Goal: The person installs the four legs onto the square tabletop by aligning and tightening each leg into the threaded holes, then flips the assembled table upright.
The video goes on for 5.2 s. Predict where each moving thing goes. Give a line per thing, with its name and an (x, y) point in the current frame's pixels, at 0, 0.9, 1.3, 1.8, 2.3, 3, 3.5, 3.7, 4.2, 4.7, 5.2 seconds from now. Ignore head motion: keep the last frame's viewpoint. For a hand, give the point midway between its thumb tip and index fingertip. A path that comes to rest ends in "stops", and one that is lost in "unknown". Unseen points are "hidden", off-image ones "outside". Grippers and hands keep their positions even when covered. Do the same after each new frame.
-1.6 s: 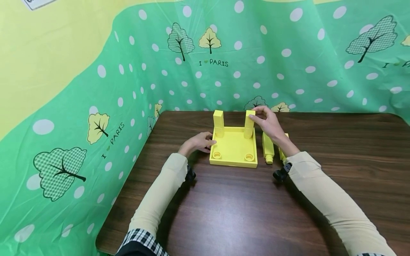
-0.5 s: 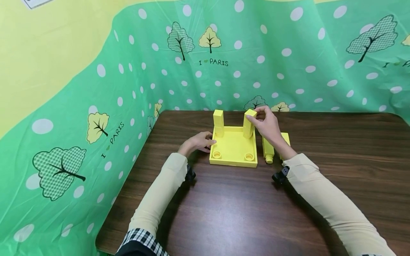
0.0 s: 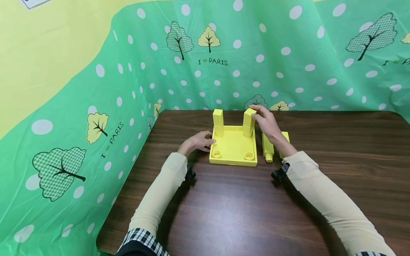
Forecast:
right hand: (257, 108) (256, 109) (256, 110) (257, 112) (256, 112) (257, 112) (260, 110) (264, 110) (274, 112) (285, 115) (294, 119)

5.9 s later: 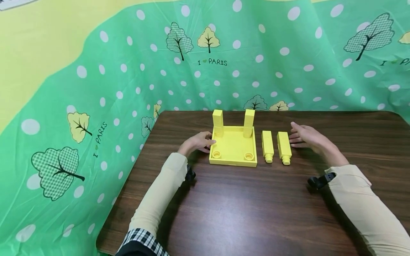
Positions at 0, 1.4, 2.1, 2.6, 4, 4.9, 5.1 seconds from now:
yellow square table leg: (284, 147) (286, 147) (288, 147) (288, 145) (277, 130) (265, 130) (262, 130)
right hand: (300, 126) (292, 136) (293, 135) (296, 131) (289, 114) (276, 114) (273, 115)

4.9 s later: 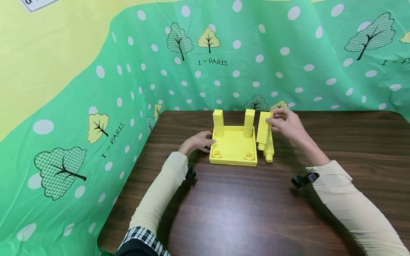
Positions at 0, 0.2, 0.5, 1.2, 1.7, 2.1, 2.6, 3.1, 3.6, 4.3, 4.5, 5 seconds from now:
yellow square table leg: (264, 130) (261, 129) (257, 129) (245, 130) (237, 132) (231, 134) (223, 138) (217, 140) stops
right hand: (276, 114) (273, 115) (268, 115) (256, 118) (248, 121) (241, 123) (231, 127) (226, 130) (223, 134) (224, 137) (224, 137) (225, 130)

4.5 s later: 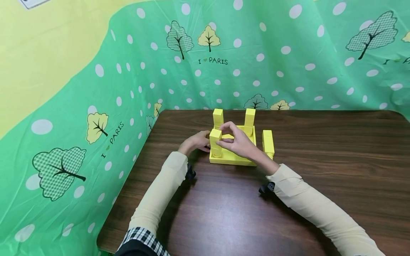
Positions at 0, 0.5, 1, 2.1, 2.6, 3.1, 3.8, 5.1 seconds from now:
right hand: (224, 137) (225, 130) (220, 131) (222, 132) (221, 128) (221, 130) stops

